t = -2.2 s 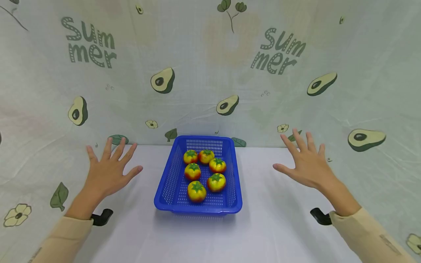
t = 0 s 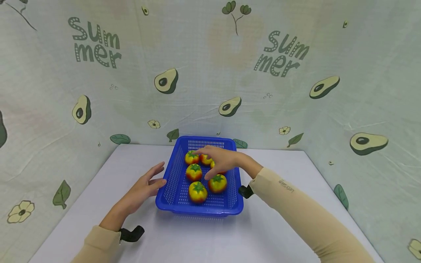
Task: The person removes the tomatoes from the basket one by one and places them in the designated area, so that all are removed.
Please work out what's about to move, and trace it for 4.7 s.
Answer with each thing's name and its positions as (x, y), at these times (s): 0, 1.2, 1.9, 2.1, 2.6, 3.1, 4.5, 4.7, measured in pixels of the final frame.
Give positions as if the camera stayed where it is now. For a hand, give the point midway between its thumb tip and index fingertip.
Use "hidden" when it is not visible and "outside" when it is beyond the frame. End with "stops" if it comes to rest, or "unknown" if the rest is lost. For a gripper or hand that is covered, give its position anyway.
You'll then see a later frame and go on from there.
yellow-red tomato: (198, 192) (198, 192) (196, 193) (195, 193) (195, 189) (213, 168) (259, 150) (258, 151)
right hand: (199, 167) (194, 189) (193, 196) (193, 196) (192, 193) (210, 172) (259, 151) (258, 153)

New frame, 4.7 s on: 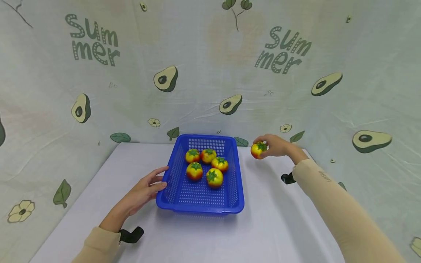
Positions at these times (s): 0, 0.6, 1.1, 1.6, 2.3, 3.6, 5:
yellow-red tomato: (259, 150) (255, 158) (252, 159) stops
right hand: (259, 151) (255, 159) (253, 160) (254, 160) (254, 150) (218, 171) (212, 182)

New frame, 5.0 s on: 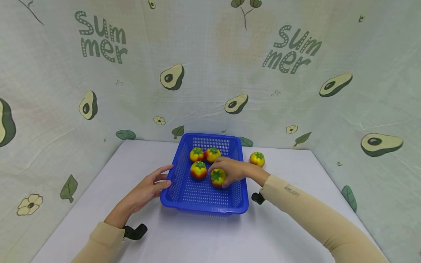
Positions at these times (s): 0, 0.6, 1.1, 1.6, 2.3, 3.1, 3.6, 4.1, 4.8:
yellow-red tomato: (218, 178) (219, 179) (220, 176) (230, 160) (256, 146) (276, 150) (278, 155) (275, 160) (274, 163)
right hand: (216, 182) (216, 184) (217, 181) (229, 164) (256, 149) (276, 151) (278, 156) (276, 161) (275, 163)

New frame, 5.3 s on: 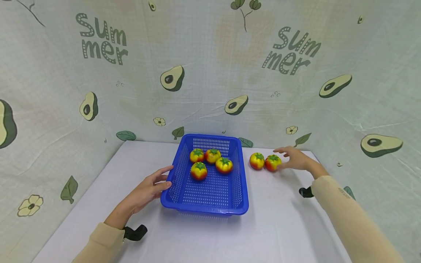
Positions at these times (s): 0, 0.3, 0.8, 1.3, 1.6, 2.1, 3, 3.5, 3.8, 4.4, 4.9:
yellow-red tomato: (199, 172) (199, 172) (199, 172) (199, 172) (199, 172) (199, 172) (199, 172) (198, 171) (198, 171) (197, 173) (207, 160)
right hand: (278, 161) (279, 153) (255, 140) (228, 140) (216, 144) (204, 151) (196, 165) (196, 171) (195, 173) (196, 175) (206, 163)

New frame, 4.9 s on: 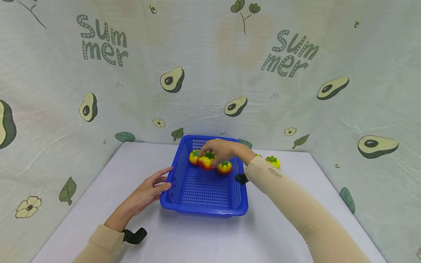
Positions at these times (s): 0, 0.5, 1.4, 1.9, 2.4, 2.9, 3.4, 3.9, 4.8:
yellow-red tomato: (207, 161) (244, 147) (291, 152) (294, 160) (294, 164) (293, 167) stops
right hand: (206, 164) (243, 150) (290, 155) (293, 162) (293, 166) (293, 167) (291, 167) (291, 159) (246, 152)

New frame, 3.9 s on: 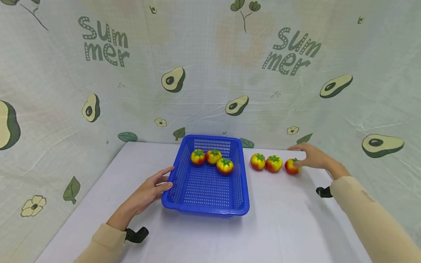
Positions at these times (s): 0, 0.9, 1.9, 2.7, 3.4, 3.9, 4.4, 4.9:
yellow-red tomato: (225, 166) (225, 166) (225, 166) (223, 167) (222, 169) (224, 160) (246, 153) (264, 162)
right hand: (293, 159) (247, 152) (222, 166) (223, 171) (221, 173) (223, 165) (245, 157) (263, 167)

